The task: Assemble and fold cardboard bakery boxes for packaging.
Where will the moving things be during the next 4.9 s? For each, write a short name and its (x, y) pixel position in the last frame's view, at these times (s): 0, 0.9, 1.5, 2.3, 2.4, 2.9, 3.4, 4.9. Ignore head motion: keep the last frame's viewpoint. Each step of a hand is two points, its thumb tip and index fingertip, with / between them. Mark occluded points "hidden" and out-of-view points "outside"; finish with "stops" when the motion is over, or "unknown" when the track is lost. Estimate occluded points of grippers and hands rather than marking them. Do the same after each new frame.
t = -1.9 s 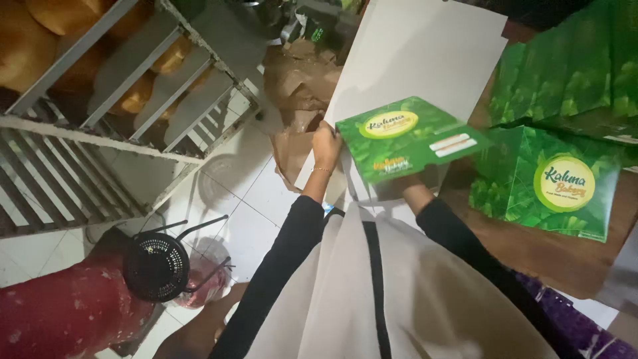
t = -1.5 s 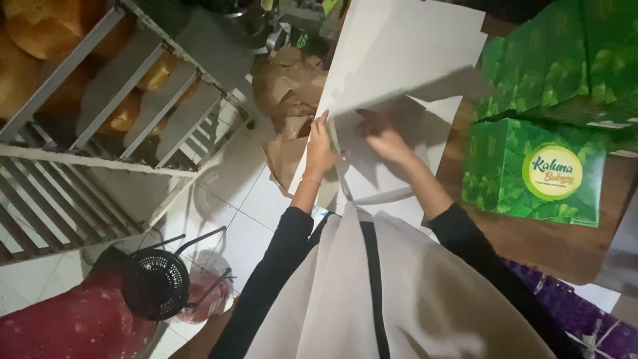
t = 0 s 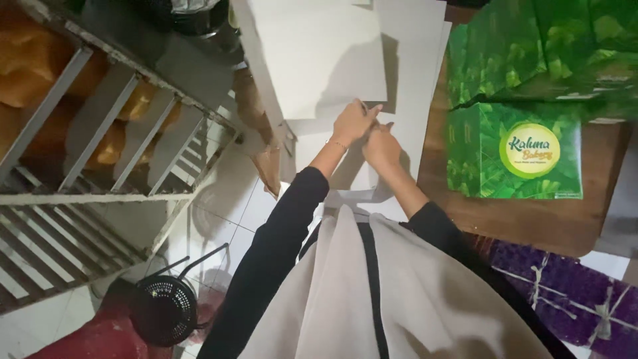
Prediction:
green Kaluna Bakery box: (324, 112) (315, 115) (311, 122) (309, 122) (311, 121) (306, 123) (315, 125) (339, 122)
left hand: (376, 110)/(361, 111) (345, 125)/(345, 117) (344, 137)/(344, 127) (345, 136)/(346, 129) (346, 133)/(347, 128) (347, 138)/(343, 134) (345, 144)/(348, 139) (268, 84)/(261, 70)
right hand: (370, 143)/(374, 132) (361, 132)/(368, 127) (354, 129)/(359, 135) (352, 141)/(354, 145) (350, 136)/(352, 141) (353, 136)/(358, 141) (349, 142)/(354, 150) (376, 123)/(380, 124)

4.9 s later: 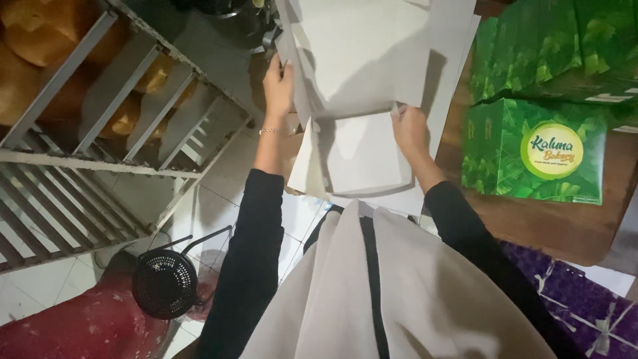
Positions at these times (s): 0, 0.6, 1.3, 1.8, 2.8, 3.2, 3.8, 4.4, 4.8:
green Kaluna Bakery box: (357, 112) (373, 109) (384, 107) (388, 109) (389, 108) (388, 111) (386, 113) (372, 107) (366, 105)
left hand: (289, 67)/(284, 52) (324, 80)/(317, 63) (331, 88)/(329, 78) (343, 90)/(342, 84) (351, 94)/(348, 84) (357, 95)/(339, 67) (343, 89)/(338, 74) (313, 77)/(307, 68) (305, 69)/(294, 63)
right hand: (395, 116)/(398, 118) (343, 52)/(357, 56) (365, 90)/(361, 68) (367, 96)/(370, 81) (369, 97)/(372, 83) (364, 82)/(369, 73) (365, 82)/(358, 74) (392, 97)/(398, 87) (437, 92)/(450, 77)

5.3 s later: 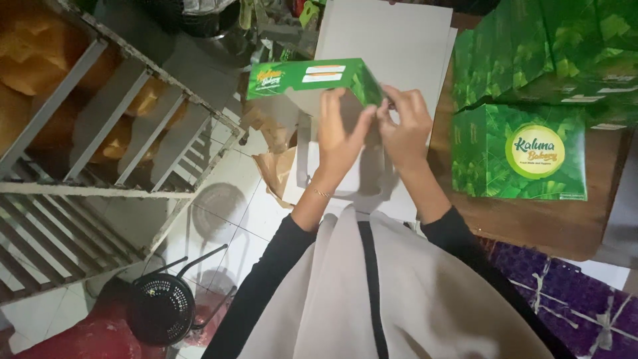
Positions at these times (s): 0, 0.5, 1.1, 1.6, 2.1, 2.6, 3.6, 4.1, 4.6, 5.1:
green Kaluna Bakery box: (329, 120) (327, 114) (328, 111) (326, 113) (326, 113) (328, 116) (341, 117) (356, 119) (356, 130) (356, 150)
left hand: (373, 106)/(348, 85) (350, 100)/(347, 98) (351, 97)/(347, 92) (346, 101)/(346, 95) (349, 101)/(346, 98) (358, 97)/(354, 94) (370, 99)/(372, 99) (329, 134)/(324, 150) (296, 130)/(298, 108) (297, 153)/(304, 135)
right hand: (387, 98)/(384, 85) (383, 103)/(380, 92) (383, 96)/(377, 86) (379, 97)/(372, 88) (379, 99)/(372, 89) (384, 92)/(377, 84) (393, 96)/(394, 90) (411, 90)/(420, 70) (410, 125)/(411, 98) (407, 147)/(396, 125)

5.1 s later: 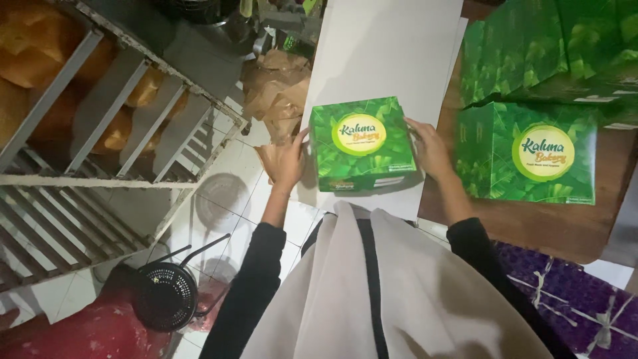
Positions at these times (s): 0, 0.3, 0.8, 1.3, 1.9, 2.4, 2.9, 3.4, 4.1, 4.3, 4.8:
green Kaluna Bakery box: (363, 144) (361, 145) (360, 148) (358, 150) (356, 151) (357, 150) (374, 146) (402, 150) (553, 192) (579, 191) (606, 176)
left hand: (302, 145)/(310, 127) (326, 143)/(308, 142) (325, 153)/(314, 148) (322, 157)/(311, 151) (322, 167)/(313, 155) (328, 163)/(313, 145) (338, 157)/(321, 136) (368, 168)/(346, 144) (499, 229)/(475, 175) (539, 225)/(504, 176) (568, 205)/(533, 164)
right hand: (416, 142)/(405, 119) (403, 143)/(404, 133) (393, 160)/(404, 139) (391, 161)/(404, 142) (389, 166)/(399, 145) (390, 163)/(398, 149) (421, 164)/(426, 152) (453, 173)/(459, 156) (617, 221)/(613, 214) outside/(636, 212) outside

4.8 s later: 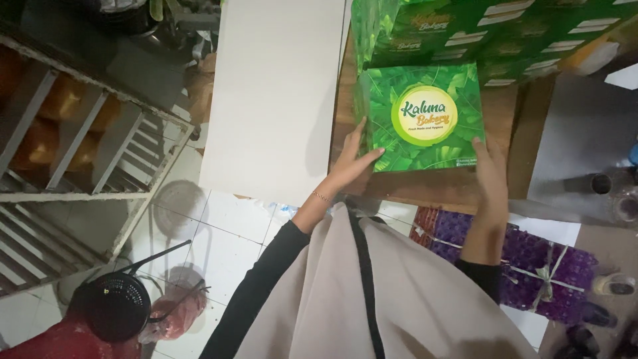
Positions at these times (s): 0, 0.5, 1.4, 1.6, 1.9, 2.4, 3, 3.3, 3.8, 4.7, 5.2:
green Kaluna Bakery box: (423, 117) (423, 113) (394, 106) stops
flat white cardboard box blank: (274, 85) (274, 85) (274, 85) (274, 85) (274, 85) (274, 85) (274, 85) (274, 85) (272, 94) (276, 98) (277, 94)
left hand: (385, 148)/(365, 116) (386, 143)/(365, 113) (284, 177)/(280, 156) (262, 189)/(266, 166) (257, 195)/(258, 167) (252, 184)/(261, 162) (251, 183)/(254, 166) (240, 185)/(247, 165) (233, 183)/(239, 162) (226, 179)/(236, 164) (230, 156)/(236, 147)
right hand: (477, 137)/(482, 131) (476, 129)/(483, 122) (376, 147)/(371, 142) (302, 167)/(301, 162) (306, 163)/(305, 157) (304, 173)/(303, 169) (277, 192)/(269, 168) (277, 192)/(269, 169) (288, 175)/(286, 174) (272, 179)/(268, 167) (274, 159)/(278, 153)

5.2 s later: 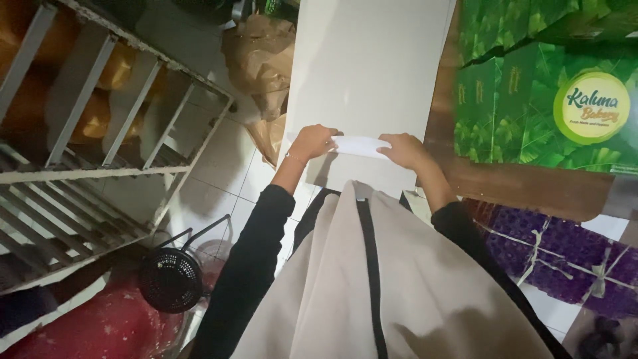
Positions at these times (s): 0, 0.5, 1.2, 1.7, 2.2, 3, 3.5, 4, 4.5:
left hand: (334, 144)/(337, 134) (348, 152)/(351, 130) (349, 155)/(350, 131) (337, 153)/(340, 146) (335, 149)/(336, 149) (327, 152)/(337, 147) (327, 170)/(335, 165) (326, 169)/(343, 167) (322, 154)/(337, 152)
right hand: (382, 149)/(381, 141) (379, 147)/(384, 124) (367, 158)/(368, 134) (375, 165)/(375, 152) (378, 107)/(376, 88) (415, 83)/(439, 69) (425, 82)/(448, 60) (405, 129)/(407, 105) (387, 131)/(369, 121)

